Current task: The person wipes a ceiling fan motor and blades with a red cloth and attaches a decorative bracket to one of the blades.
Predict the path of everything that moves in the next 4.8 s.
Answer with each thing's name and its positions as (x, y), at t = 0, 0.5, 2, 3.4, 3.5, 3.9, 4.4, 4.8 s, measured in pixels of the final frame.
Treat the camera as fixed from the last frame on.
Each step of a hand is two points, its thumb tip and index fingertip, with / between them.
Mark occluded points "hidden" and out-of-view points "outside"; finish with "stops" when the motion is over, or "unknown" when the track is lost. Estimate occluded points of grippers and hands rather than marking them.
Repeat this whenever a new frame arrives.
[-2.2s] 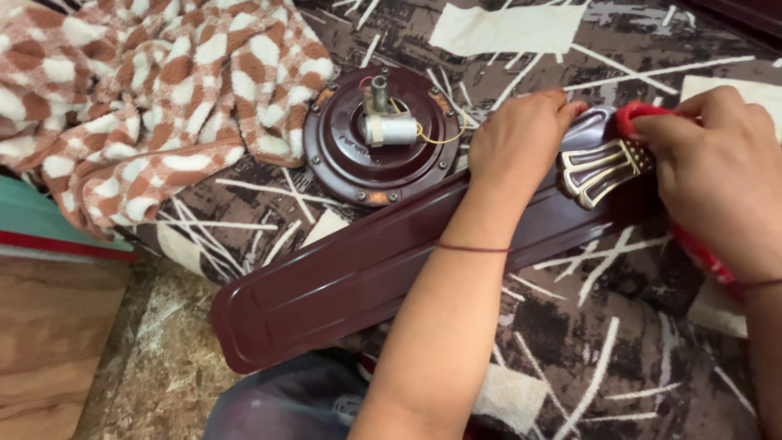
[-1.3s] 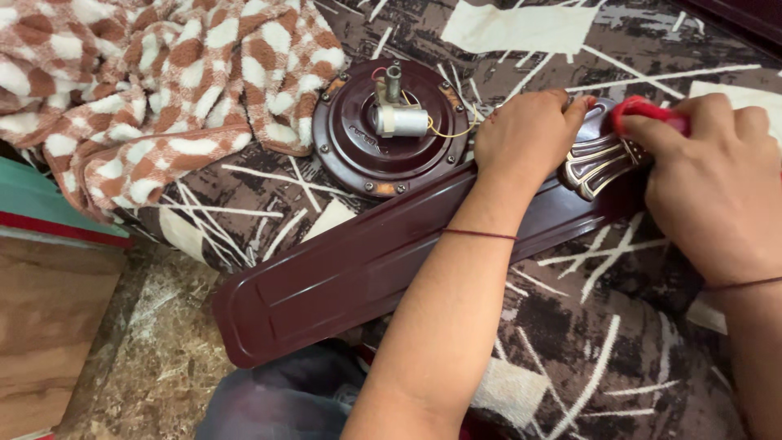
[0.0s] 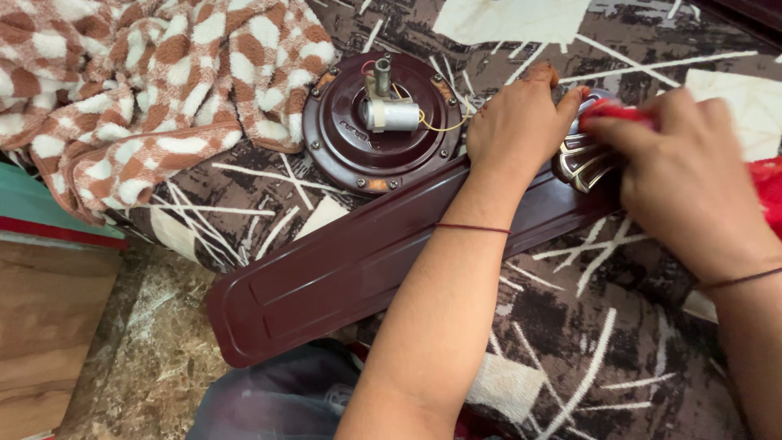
red cloth with white pattern: (767, 189) (648, 102) (741, 184) (604, 183) (627, 169) (611, 176) (603, 180) (609, 177)
left hand: (584, 91)/(552, 80) (583, 89)/(551, 78) (567, 74)/(549, 91) (571, 83)/(551, 84) stops
right hand: (632, 150)/(594, 121) (664, 136)/(632, 115) (616, 187)/(555, 156) (661, 191)/(613, 195) (671, 182)/(626, 180) (654, 202)/(612, 193) (647, 208)/(609, 202) (648, 197)/(615, 191)

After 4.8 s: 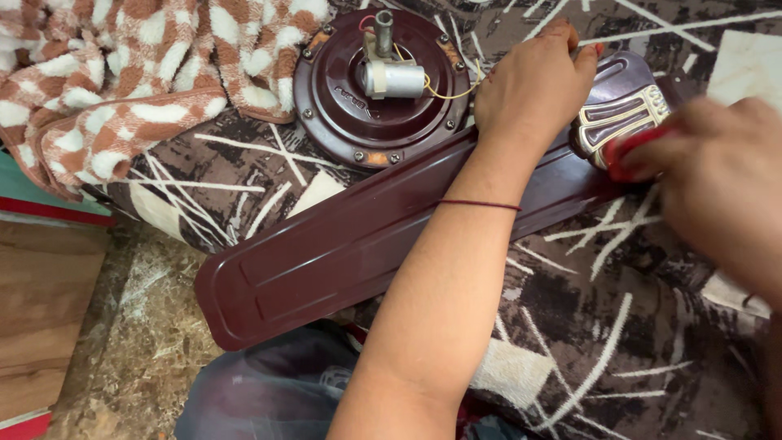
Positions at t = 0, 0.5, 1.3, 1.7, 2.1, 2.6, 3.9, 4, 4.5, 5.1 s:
red cloth with white pattern: (629, 153) (736, 235) (733, 238) (736, 244) (757, 251) (766, 258) (672, 90) outside outside (641, 89)
right hand: (672, 174)/(635, 168) (686, 120)/(656, 132) (701, 137)/(666, 136) (709, 143)/(680, 139) (714, 128)/(689, 109) (716, 130)/(685, 118) (671, 131)/(651, 99) (641, 150)/(614, 118) (629, 163)/(586, 137) (652, 135)/(611, 106)

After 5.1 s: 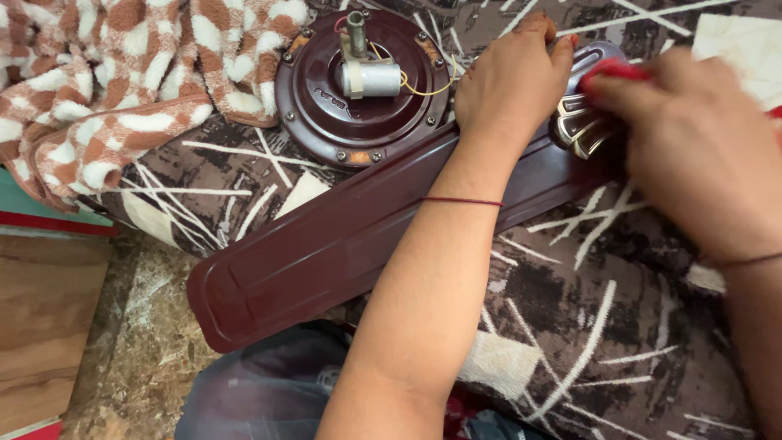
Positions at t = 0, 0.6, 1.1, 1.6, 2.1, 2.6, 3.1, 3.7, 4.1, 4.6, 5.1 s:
red cloth with white pattern: (617, 76) (625, 63) (752, 161) (758, 151) (643, 62) (602, 121) (751, 149) (671, 135) (659, 132) (594, 114) (595, 134)
left hand: (569, 39)/(549, 38) (567, 38)/(545, 36) (569, 40)/(547, 37) (567, 44)/(548, 40) (574, 42)/(553, 37) (561, 35)/(556, 36) (558, 37)/(556, 32) outside/(642, 20) (633, 5)/(654, 10) outside outside
right hand: (631, 120)/(589, 94) (637, 105)/(605, 76) (618, 128)/(583, 99) (624, 127)/(591, 94) (652, 104)/(613, 76) (636, 148)/(573, 125) (621, 166)/(559, 130) (698, 38)/(675, 34) (692, 40)/(659, 42) (648, 96)/outside (582, 170)/(596, 95)

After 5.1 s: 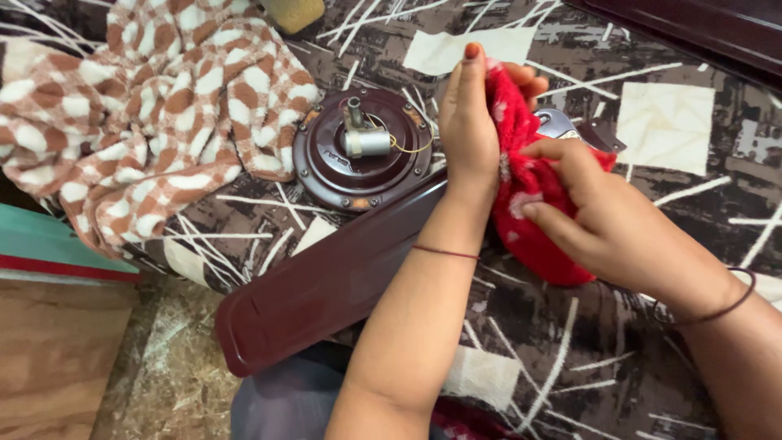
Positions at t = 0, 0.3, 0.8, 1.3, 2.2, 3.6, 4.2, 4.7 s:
red cloth with white pattern: (532, 183) (550, 155) (472, 154) (419, 175) (432, 187) (396, 211) stops
maroon fan blade with decorative bracket: (406, 242) (406, 242) (406, 242) (406, 242) (422, 242) stops
left hand: (466, 49)/(522, 77) (542, 86)/(554, 50) (459, 56)/(447, 25) (532, 110)/(558, 103) (587, 160)/(580, 138) (519, 152)/(526, 153) (505, 163)/(510, 170) (504, 150)/(512, 155)
right hand: (525, 210)/(530, 156) (570, 171)/(581, 111) (635, 88)/(654, 71) (639, 97)/(634, 95) (609, 147)/(610, 129) (609, 147)/(602, 125) (611, 145)/(605, 125) (606, 146)/(601, 131)

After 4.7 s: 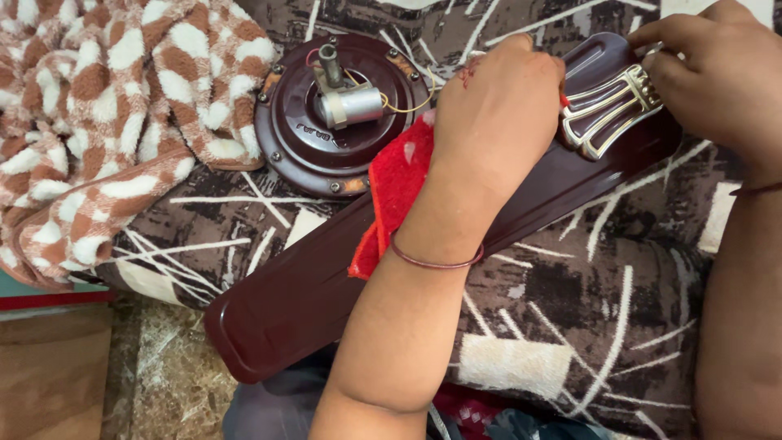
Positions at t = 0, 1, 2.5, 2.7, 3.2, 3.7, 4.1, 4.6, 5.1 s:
red cloth with white pattern: (398, 183) (408, 169) (419, 167) (416, 178) (406, 219) (398, 227) (394, 229) (380, 210) (389, 229)
maroon fan blade with decorative bracket: (440, 214) (449, 205) (431, 197) (429, 183) (436, 171) (425, 186) (416, 243) (400, 218) (398, 275)
left hand: (536, 82)/(544, 87) (576, 46)/(562, 51) (575, 50)/(558, 11) (579, 74)/(559, 36) (557, 130)/(551, 103) (545, 129)/(535, 101) (543, 118)/(514, 89) (518, 112)/(484, 112) (502, 101)/(468, 100)
right hand: (655, 56)/(646, 37) (661, 49)/(644, 33) (636, 25)/(626, 1) (637, 10)/outside outside (607, 3)/outside (610, 52)/outside (604, 22)/(604, 5) (605, 63)/(617, 30)

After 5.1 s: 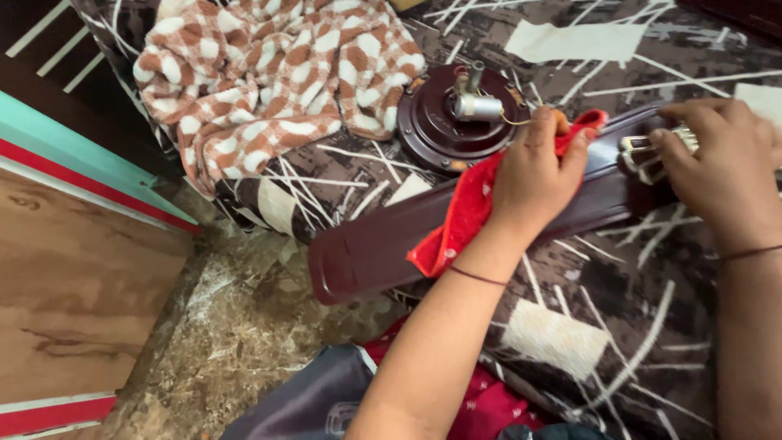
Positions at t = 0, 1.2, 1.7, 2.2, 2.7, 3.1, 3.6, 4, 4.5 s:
red cloth with white pattern: (474, 202) (684, 243) (685, 238) (706, 215) (681, 238) (674, 255) (683, 252) (685, 222) (673, 257)
maroon fan blade with decorative bracket: (495, 205) (501, 214) (485, 222) (486, 232) (477, 226) stops
left hand: (587, 134)/(563, 129) (617, 163)/(611, 141) (609, 160)/(600, 133) (589, 181)/(574, 143) (606, 120)/(594, 124) (620, 131)/(598, 147) (628, 138)/(596, 151) stops
right hand: (660, 139)/(673, 120) (673, 159)/(681, 143) (641, 141)/(641, 126) (704, 136)/(706, 99) (658, 169)/(646, 158) (646, 186)/(629, 175) (661, 176)/(639, 164) (619, 206)/(593, 187) (645, 202)/(625, 192)

